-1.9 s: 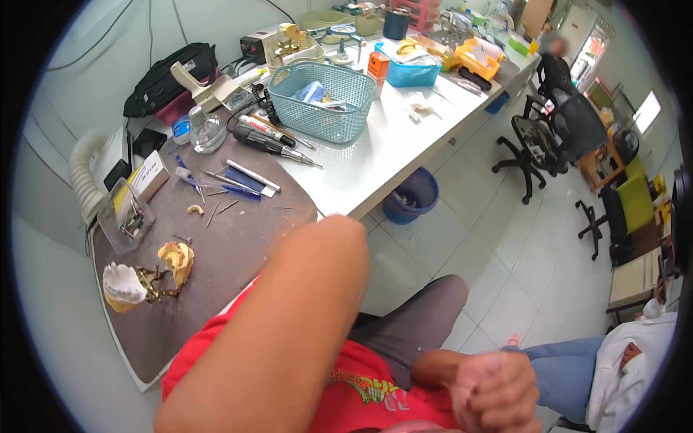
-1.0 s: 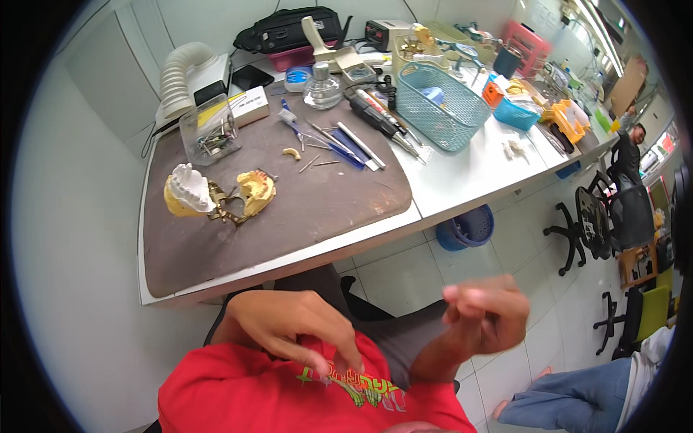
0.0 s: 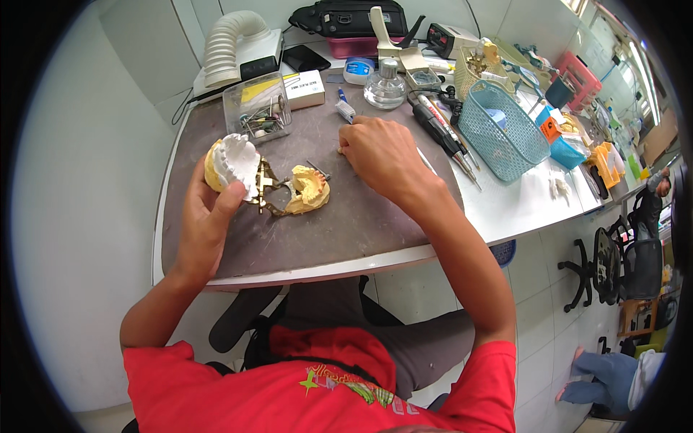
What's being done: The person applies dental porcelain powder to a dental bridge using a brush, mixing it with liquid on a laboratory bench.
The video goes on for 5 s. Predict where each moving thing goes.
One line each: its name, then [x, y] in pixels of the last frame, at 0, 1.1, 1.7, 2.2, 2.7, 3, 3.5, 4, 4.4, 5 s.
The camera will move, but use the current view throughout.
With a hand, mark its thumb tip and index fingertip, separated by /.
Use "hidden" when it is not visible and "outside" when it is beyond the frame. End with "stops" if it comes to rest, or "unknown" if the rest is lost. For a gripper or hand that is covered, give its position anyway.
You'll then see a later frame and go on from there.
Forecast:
brass articulator with white and yellow dental casts: [266, 184] [316, 152] [322, 142] stops
small curved dental bridge: hidden [370, 145] [358, 130] [318, 141] [313, 151] stops
left hand: [240, 182]/[234, 146] [313, 215]/[297, 148] [317, 186]/[329, 158] [320, 194]/[309, 133] [318, 190]/[311, 146] [317, 190]/[311, 145] [319, 193]/[320, 137] [317, 190]/[321, 143] stops
right hand: [349, 147]/[357, 146] [379, 150]/[380, 147] [371, 135]/[365, 129] [333, 145]/[331, 139] [327, 154]/[327, 149] [329, 156]/[329, 148] [334, 197]/[337, 144] [335, 194]/[335, 145] stops

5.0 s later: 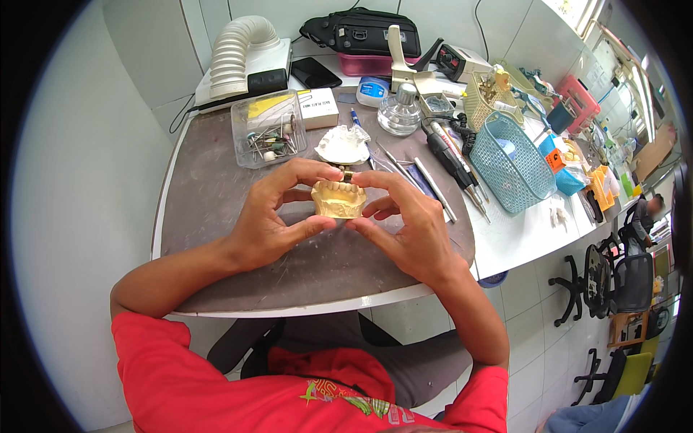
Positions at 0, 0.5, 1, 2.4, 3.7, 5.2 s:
brass articulator with white and yellow dental casts: [341, 175] [342, 176] [342, 176] [340, 176] [340, 190] [328, 189]
small curved dental bridge: [339, 186] [339, 186] [338, 187] [339, 187] [343, 182] [327, 167]
left hand: [333, 224]/[336, 173] [332, 227]/[334, 176] [332, 225]/[336, 179] [332, 222]/[334, 177] [340, 230]/[347, 171] [321, 222]/[325, 155]
right hand: [354, 223]/[360, 178] [353, 223]/[361, 182] [353, 222]/[360, 181] [353, 222]/[354, 175] [353, 225]/[365, 158] [336, 231]/[352, 165]

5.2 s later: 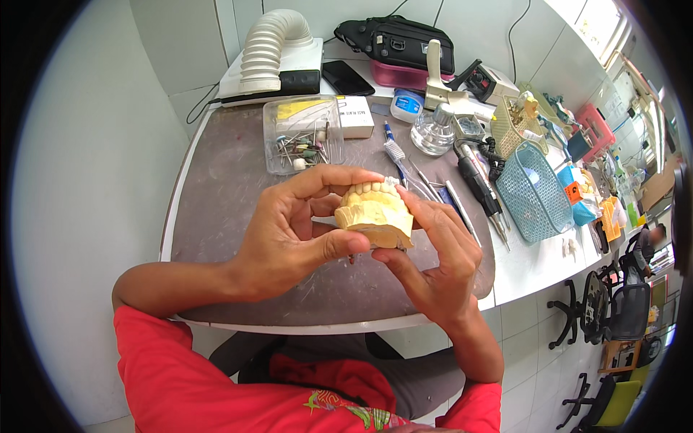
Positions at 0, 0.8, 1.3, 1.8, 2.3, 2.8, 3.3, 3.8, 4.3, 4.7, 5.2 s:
brass articulator with white and yellow dental casts: [374, 212] [377, 206] [378, 203] [381, 202] [383, 196] [409, 168] [477, 161] [601, 272] [624, 317] [629, 328] hidden
small curved dental bridge: [372, 188] [376, 202] [377, 208] [379, 209] [379, 203] [396, 175] [487, 186] [608, 307] hidden hidden hidden
left hand: [368, 249]/[373, 175] [366, 261]/[378, 183] [365, 263]/[379, 192] [369, 264]/[380, 194] [368, 250]/[371, 196] [406, 220]/[374, 164] [495, 225]/[488, 175] [609, 332]/[629, 293] [629, 358]/[645, 332] [629, 364]/[647, 333] unknown
right hand: [371, 252]/[398, 188] [377, 248]/[398, 203] [379, 247]/[400, 205] [380, 248]/[400, 207] [414, 262]/[450, 214] [575, 280]/[563, 274] [565, 264]/[543, 267] [604, 252]/[570, 249] [614, 305]/[599, 323] [622, 313]/[613, 329] outside

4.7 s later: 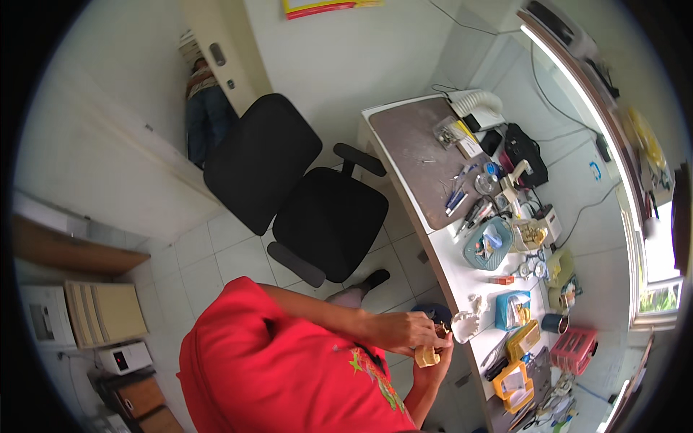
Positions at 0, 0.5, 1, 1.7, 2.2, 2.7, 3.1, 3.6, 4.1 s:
brass articulator with white and yellow dental casts: [444, 334] [359, 316] [237, 290] [174, 275] [163, 230] [157, 151] [164, 133] [179, 96] [192, 65]
left hand: [416, 358]/[445, 347] [342, 358]/[356, 349] [227, 333]/[227, 318] [158, 306]/[156, 278] [127, 239]/[130, 232] [145, 172]/[144, 167] [147, 151]/[150, 145] [164, 106]/[166, 103] [178, 69]/[179, 70]
right hand: [451, 333]/[439, 325] [368, 310]/[352, 309] [249, 285]/[241, 287] [185, 269]/[183, 272] [158, 221]/[157, 229] [160, 150]/[159, 159] [169, 131]/[167, 138] [182, 97]/[179, 106] [195, 69]/[192, 75]

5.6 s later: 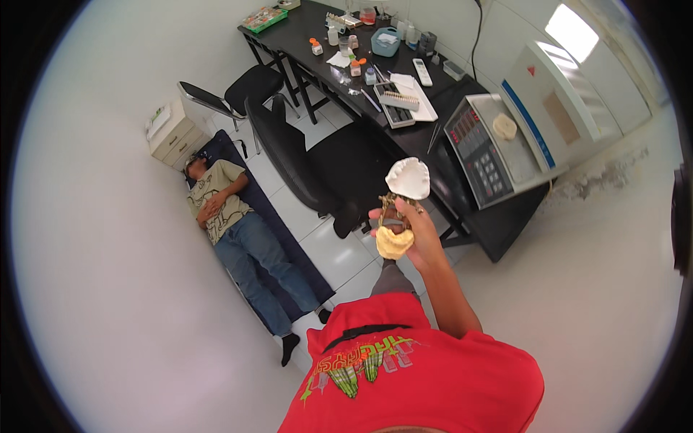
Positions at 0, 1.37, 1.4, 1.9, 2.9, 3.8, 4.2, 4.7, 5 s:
brass articulator with white and yellow dental casts: [400, 209] [368, 152] [367, 152] [381, 151] [261, 218] [264, 252] [285, 267] [343, 222] [389, 193]
cream sliding door: [585, 309] hidden hidden hidden outside outside outside hidden hidden
left hand: [303, 366]/[304, 369] [357, 388]/[359, 389] [356, 388]/[359, 389] [353, 391]/[355, 392] [369, 400]/[370, 402] [359, 411]/[360, 411] [357, 419]/[360, 421] [289, 291]/[284, 288] [274, 176]/[262, 179]
right hand: [399, 198]/[386, 199] [361, 142]/[355, 151] [361, 142]/[355, 151] [376, 141]/[367, 149] [251, 226]/[252, 234] [250, 264]/[252, 273] [267, 273]/[270, 281] [331, 214]/[325, 219] [385, 182]/[376, 186]

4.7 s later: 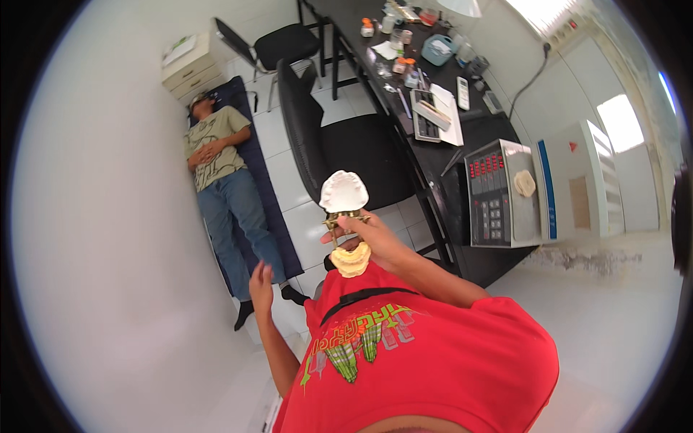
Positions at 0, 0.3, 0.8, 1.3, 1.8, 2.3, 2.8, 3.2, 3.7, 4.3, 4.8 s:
brass articulator with white and yellow dental casts: [346, 223] [400, 207] [448, 142] [452, 92] [443, 81] [441, 79] [441, 79] [440, 81] [446, 66] stops
black mesh-back office chair: [336, 152] [336, 152] [322, 159] [313, 157] [313, 155] [311, 156] [313, 155] [312, 157] [317, 155] [325, 161] [326, 159]
left hand: [267, 266]/[262, 260] [287, 149]/[272, 147] [285, 139]/[270, 132] [281, 143]/[269, 146] [279, 145]/[271, 147] [276, 148]/[267, 150] [277, 147]/[268, 150] [277, 147]/[268, 150] [283, 142]/[270, 146] [289, 142]/[274, 141] [288, 141]/[275, 138]
right hand: [340, 216]/[331, 217] [401, 198]/[390, 197] [450, 136]/[442, 137] [453, 90]/[449, 91] [443, 76]/[442, 77] [441, 75]/[440, 76] [441, 76]/[440, 76] [438, 77]/[441, 77] [468, 58]/[474, 61] outside outside

